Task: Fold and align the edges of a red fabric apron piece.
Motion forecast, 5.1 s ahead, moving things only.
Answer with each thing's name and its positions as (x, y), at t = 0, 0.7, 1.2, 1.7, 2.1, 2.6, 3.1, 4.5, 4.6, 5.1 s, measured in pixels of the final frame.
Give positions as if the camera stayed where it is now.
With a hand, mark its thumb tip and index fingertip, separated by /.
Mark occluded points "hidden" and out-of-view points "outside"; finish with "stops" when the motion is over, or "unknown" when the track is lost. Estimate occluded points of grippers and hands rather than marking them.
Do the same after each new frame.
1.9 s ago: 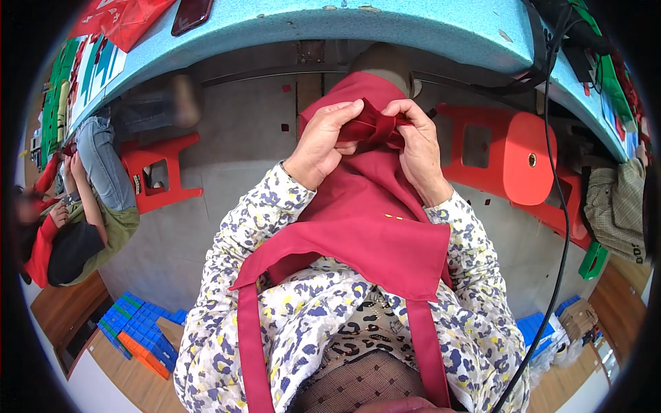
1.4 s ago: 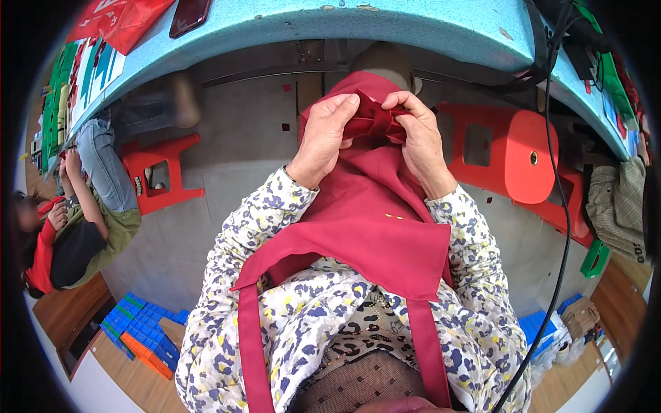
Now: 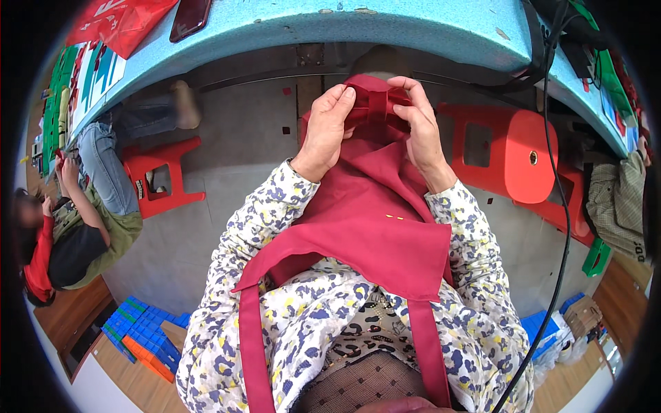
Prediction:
dark red velvet ribbon bow: (376, 106) (366, 107) (362, 109) (357, 113) (356, 110) (371, 110) (383, 107) (386, 114) stops
left hand: (352, 89)/(368, 91) (356, 100)/(355, 87) (351, 107)/(351, 100) (349, 107)/(349, 97) (346, 108)/(350, 99) (354, 109)/(363, 93) (367, 107)/(375, 93) (368, 112)/(366, 111) (371, 112)/(368, 113) (377, 111)/(377, 101)
right hand: (397, 106)/(388, 84) (391, 103)/(391, 96) (375, 104)/(378, 98) (364, 115)/(366, 105) (372, 113)/(371, 106) (393, 122)/(396, 118) (400, 113)/(405, 108) (404, 119)/(413, 115) (403, 120)/(411, 117) (396, 130)/(405, 127)

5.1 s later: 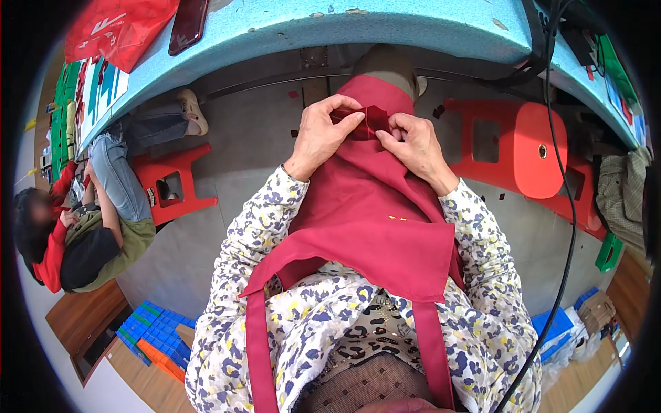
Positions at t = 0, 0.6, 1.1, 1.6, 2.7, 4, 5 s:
dark red velvet ribbon bow: (367, 122) (367, 130) (372, 139) (380, 120) (372, 114) (348, 120) (345, 115)
left hand: (359, 117)/(359, 107) (367, 138)/(365, 119) (366, 145)/(364, 128) (369, 117)/(372, 110) (344, 124)/(339, 122) (312, 124)/(316, 117) (326, 123)/(316, 117)
right hand: (381, 136)/(391, 132) (388, 138)/(391, 132) (397, 137)/(401, 125) (411, 118)/(400, 105) (396, 105)/(393, 99) (376, 117)/(373, 128) (369, 113)/(366, 123)

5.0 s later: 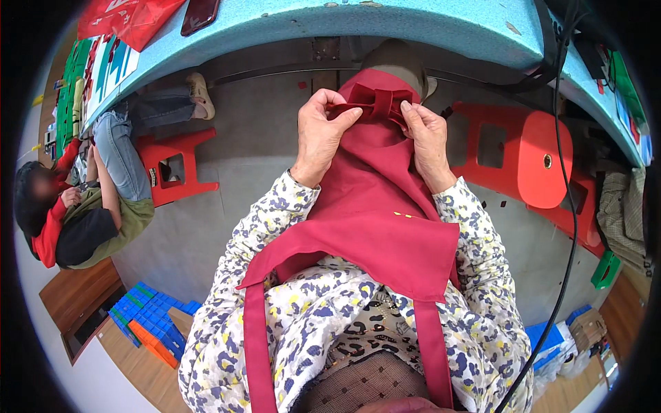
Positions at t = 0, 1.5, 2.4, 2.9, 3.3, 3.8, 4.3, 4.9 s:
dark red velvet ribbon bow: (378, 104) (379, 103) (367, 106) (347, 108) (341, 109) (337, 111) (356, 107) (411, 103)
left hand: (358, 110)/(348, 103) (362, 97)/(364, 99) (358, 103)/(361, 100) (340, 105)/(345, 101) (339, 108)/(335, 100) (332, 109)/(335, 99) (342, 108)/(353, 94) (397, 99)/(402, 89)
right hand: (403, 105)/(398, 114) (406, 117)/(399, 106) (387, 109)/(387, 102) (367, 107)/(369, 104) (357, 108)/(357, 105) (351, 111)/(348, 106) (376, 116)/(370, 110) (446, 103)/(444, 103)

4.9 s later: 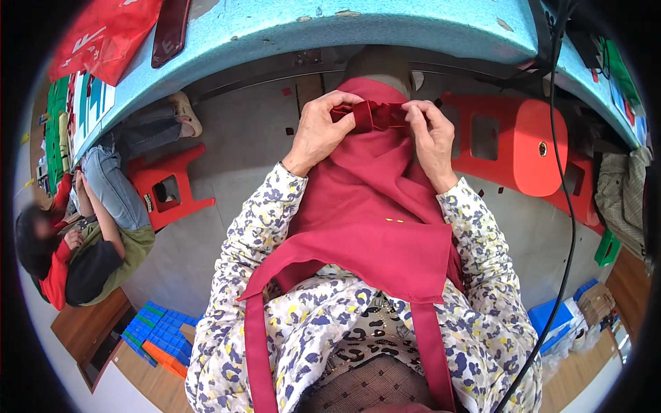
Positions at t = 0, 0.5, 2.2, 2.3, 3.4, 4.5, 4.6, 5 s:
dark red velvet ribbon bow: (371, 116) (343, 120) (360, 117) (361, 116) (389, 118) stops
left hand: (356, 114)/(361, 103) (326, 119)/(325, 111) (338, 118)/(336, 121) (339, 117)/(337, 120) (361, 125)/(356, 116) (372, 113)/(372, 107) stops
right hand: (406, 111)/(405, 111) (362, 120)/(372, 125) (388, 125)/(391, 123) (390, 126)/(393, 123) (427, 124)/(425, 110) (411, 116)/(406, 112) (411, 116)/(406, 112) (403, 116)/(404, 115)

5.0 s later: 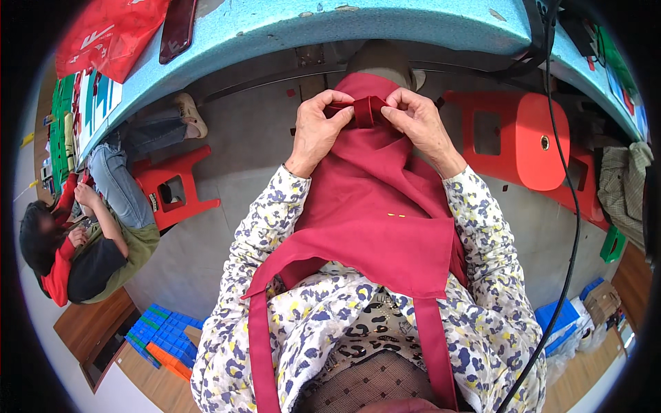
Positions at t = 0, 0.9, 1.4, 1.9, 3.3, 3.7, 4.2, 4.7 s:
right hand: (383, 111)/(384, 110) (381, 106)/(379, 108) (379, 111)/(376, 117) (374, 121)/(376, 127) (385, 111)/(386, 115) (390, 110)/(390, 114) (382, 126)/(400, 103) (383, 117)/(395, 91)

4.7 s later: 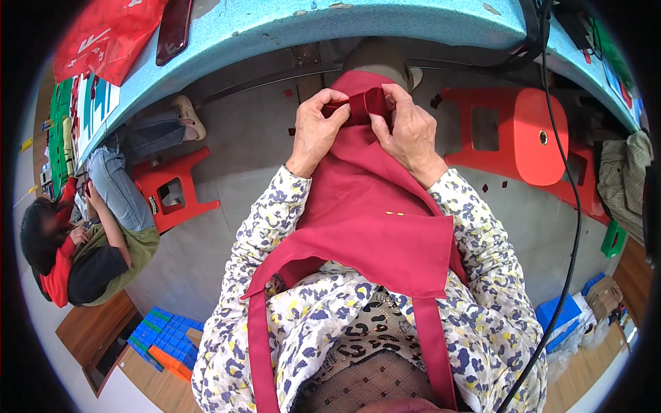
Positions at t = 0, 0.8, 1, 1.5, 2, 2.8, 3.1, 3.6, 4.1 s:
dark red velvet ribbon bow: (364, 106) (353, 117) (346, 121) (332, 126) (335, 120) (330, 127) (326, 127) (327, 127) (332, 127)
left hand: (348, 107)/(348, 102) (323, 120)/(315, 117) (314, 134)/(306, 133) (306, 152)/(302, 153) (303, 129)/(299, 123) (297, 147)/(301, 140) (297, 140)/(302, 131) stops
right hand: (377, 113)/(387, 87) (372, 121)/(382, 111) (363, 124)/(375, 114) (353, 126)/(361, 115) (355, 118)/(364, 111) (351, 125)/(352, 109) (348, 122)/(337, 99) (344, 128)/(333, 104) (361, 120)/(343, 101)

